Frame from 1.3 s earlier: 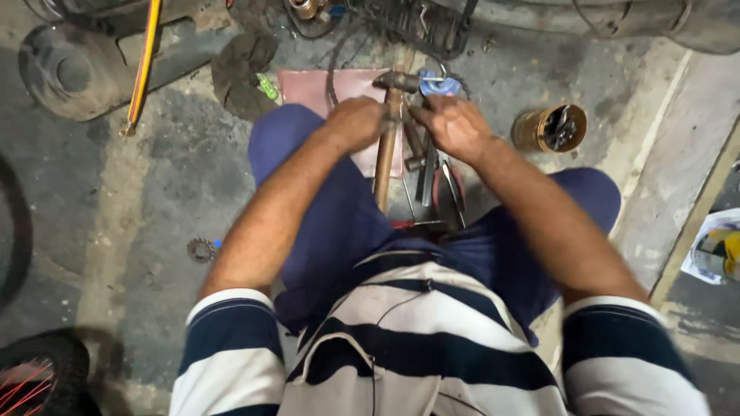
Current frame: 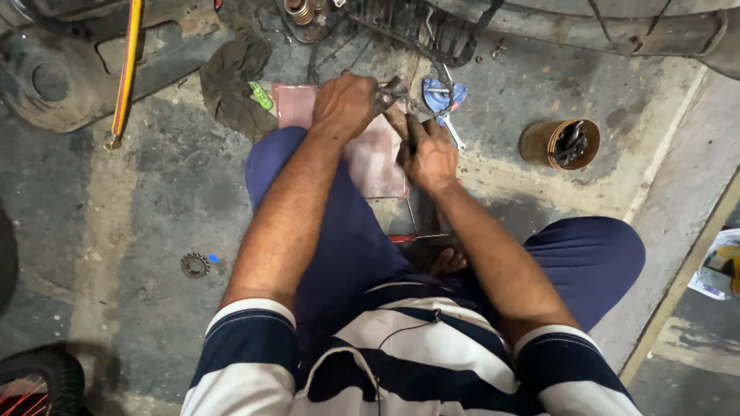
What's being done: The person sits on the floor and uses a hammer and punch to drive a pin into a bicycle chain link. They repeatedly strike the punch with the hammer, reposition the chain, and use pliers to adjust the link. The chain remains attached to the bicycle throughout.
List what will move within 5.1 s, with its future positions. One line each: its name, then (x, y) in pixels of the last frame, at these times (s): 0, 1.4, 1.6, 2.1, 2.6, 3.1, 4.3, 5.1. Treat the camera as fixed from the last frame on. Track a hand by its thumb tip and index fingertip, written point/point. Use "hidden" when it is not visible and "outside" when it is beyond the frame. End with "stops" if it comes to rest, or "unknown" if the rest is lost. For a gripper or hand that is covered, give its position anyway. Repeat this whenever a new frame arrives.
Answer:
hammer with light wooden handle: (400, 122) (420, 140) (420, 139) (421, 139) (422, 141) (421, 142) (404, 125) (424, 143)
bicycle chain: (314, 64) (342, 68) (331, 75) (317, 77) (312, 81) (307, 81) (309, 81) (400, 122)
left hand: (378, 95)/(372, 93) (391, 99)/(377, 106) (391, 104)/(377, 107) (385, 93)/(372, 98) (367, 99)/(368, 97) (367, 103)/(366, 98) (365, 100)/(365, 97) (363, 93)/(362, 93)
right hand: (406, 146)/(411, 115) (426, 120)/(413, 91) (423, 119)/(411, 98) (421, 107)/(408, 84) (410, 110)/(405, 81) (406, 115)/(408, 83) (412, 135)/(415, 105) (455, 176)/(461, 164)

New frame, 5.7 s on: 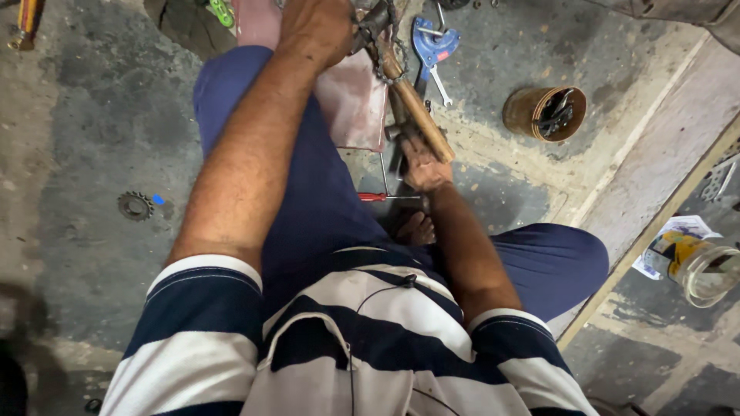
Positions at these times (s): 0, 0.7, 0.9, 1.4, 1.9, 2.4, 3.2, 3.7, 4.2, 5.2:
hammer with light wooden handle: (409, 99) (408, 91) (408, 93) (410, 87) (393, 82) (396, 66) (460, 96) (456, 94) (462, 97) (462, 83)
hammer with dark handle: (399, 114) (395, 135) (393, 144) (414, 143) (396, 65) (420, 57) (416, 36) (413, 31) (412, 21) (411, 39)
bicycle chain: (384, 72) (386, 70) (385, 72) (389, 73) outside outside (380, 44) (376, 43) (375, 42) (380, 48)
left hand: (346, 18)/(343, 15) (351, 25)/(344, 23) (341, 26)/(342, 26) (348, 26)/(349, 26) (363, 23)/(359, 23) (355, 31)/(358, 28) (369, 31)/(353, 21) (357, 15)/(354, 10) (367, 31)/(352, 26) (356, 27)/(358, 29)
right hand: (404, 162)/(396, 130) (393, 150)/(384, 132) (391, 153)/(391, 139) (400, 156)/(410, 153) (404, 49)/(406, 42) (401, 49)/(432, 36) (405, 47)/(434, 26) (395, 45)/(426, 32) (389, 40)/(429, 14) (388, 55)/(427, 46)

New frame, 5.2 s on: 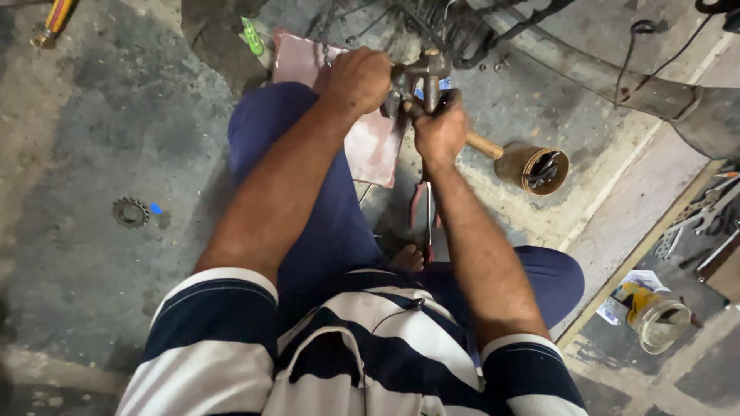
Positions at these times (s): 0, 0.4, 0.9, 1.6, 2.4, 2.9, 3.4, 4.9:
hammer with light wooden handle: (468, 136) (465, 134) (466, 133) (449, 116) (465, 122) (453, 98) (448, 99) (474, 101)
hammer with dark handle: (431, 95) (432, 99) (430, 98) (421, 119) (442, 111) (460, 162) (445, 163) (433, 179)
bicycle chain: (398, 95) (398, 93) (398, 90) (389, 105) (389, 106) (393, 115) (386, 127) (315, 71)
left hand: (380, 75)/(380, 76) (384, 71)/(380, 75) (379, 71)/(380, 69) (377, 78)/(377, 74) (381, 69)/(381, 67) (374, 77)/(374, 76) (384, 102)/(377, 93) (374, 88)/(371, 84)
right hand: (405, 102)/(440, 99) (409, 97)/(433, 99) (410, 102)/(438, 99) (407, 111)/(409, 107) (428, 121)/(451, 98) (447, 162)/(465, 145) (434, 143)/(451, 125) (414, 99)/(405, 78)

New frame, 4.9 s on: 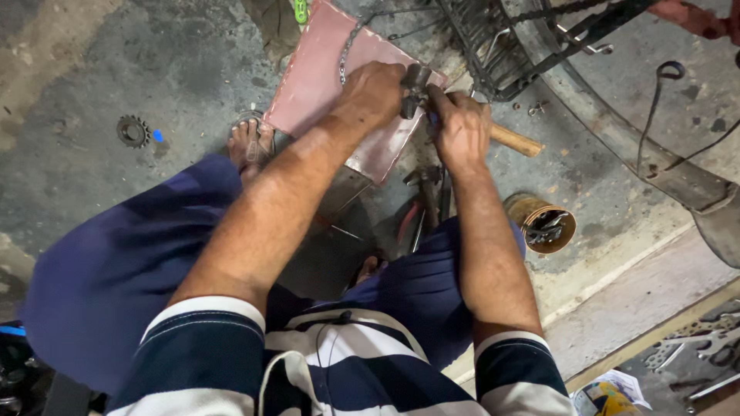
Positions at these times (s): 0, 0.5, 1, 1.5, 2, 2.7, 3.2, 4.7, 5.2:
hammer with light wooden handle: (493, 131) (489, 130) (490, 130) (490, 131) (490, 131) (470, 120) (474, 123) (482, 121) (469, 116)
hammer with dark handle: (428, 196) (428, 196) (428, 196) (428, 196) (428, 196) (472, 181) (522, 164) (446, 125) (491, 127)
left hand: (398, 86)/(398, 84) (397, 84)/(390, 78) (397, 77)/(394, 74) (394, 77)/(395, 72) (401, 67)/(400, 69) (405, 68)/(401, 73) (409, 80)/(405, 79) (419, 69)/(409, 67) (410, 88)/(408, 79)
right hand: (434, 110)/(431, 87) (428, 104)/(431, 87) (430, 105)/(431, 88) (432, 112)/(442, 81) (429, 109)/(441, 78) (431, 203)/(437, 194) (505, 193)/(528, 163) (436, 143)/(457, 113) (472, 154)/(513, 125)

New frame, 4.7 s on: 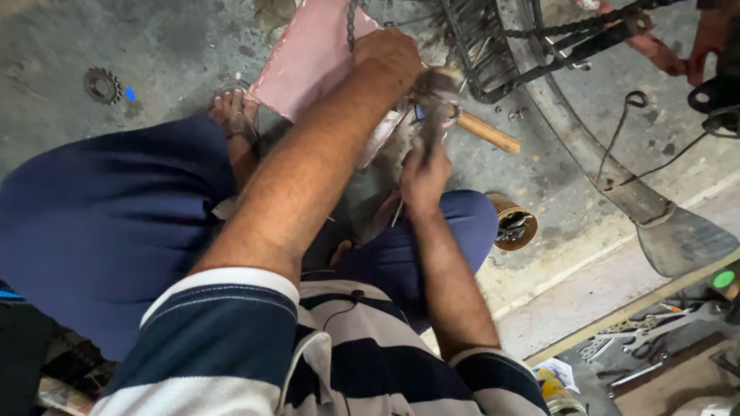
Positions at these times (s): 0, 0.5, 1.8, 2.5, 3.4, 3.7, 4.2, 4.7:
hammer with dark handle: (432, 121) (474, 129) (456, 171) stops
bicycle chain: (350, 29) (352, 28) (374, 34) (372, 40) (372, 36) (369, 32) (368, 35) (377, 31)
left hand: (411, 61)/(402, 57) (400, 78)/(399, 69) (386, 95)/(389, 78) (394, 101)/(388, 89) (397, 97)/(396, 86) (395, 96)/(398, 85) (394, 96)/(396, 86) (385, 92)/(391, 88)
right hand: (420, 136)/(443, 109) (454, 152)/(494, 129) (478, 122)/(496, 108) (465, 164)/(471, 148) (420, 105)/(434, 77) (412, 104)/(430, 73) (409, 103)/(425, 73) (479, 186)/(484, 185)

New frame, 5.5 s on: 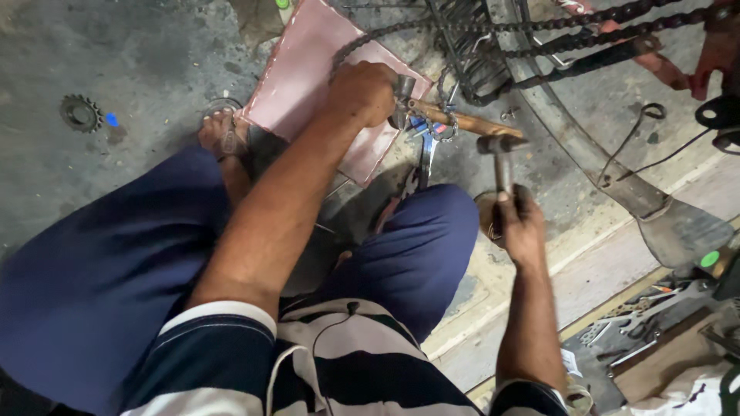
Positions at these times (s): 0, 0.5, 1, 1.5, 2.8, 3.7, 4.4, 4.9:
hammer with light wooden handle: (456, 119) (448, 117) (443, 119) (452, 121) (422, 119) (443, 128) (422, 128) (383, 153)
hammer with dark handle: (503, 176) (463, 161) (453, 163) (514, 196) (450, 191) stops
bicycle chain: (364, 39) (363, 40) (367, 42) (371, 55) (367, 68) (370, 59) (376, 36) (378, 32)
steel punch: hidden hidden hidden hidden (373, 118) (382, 101) (384, 81) (380, 76)
left hand: (384, 100)/(387, 96) (385, 100)/(388, 96) (390, 101)/(397, 95) (396, 104)/(394, 96) (380, 126)/(381, 119) (389, 109)/(390, 101) (390, 86)/(395, 80) (388, 85)/(390, 74)
right hand: (501, 192)/(500, 187) (439, 178)/(462, 152) (445, 185)/(470, 162) (508, 219)/(526, 189) (415, 108)/(422, 83) (461, 119)/(460, 103) (417, 131)/(426, 117) (367, 136)/(388, 155)

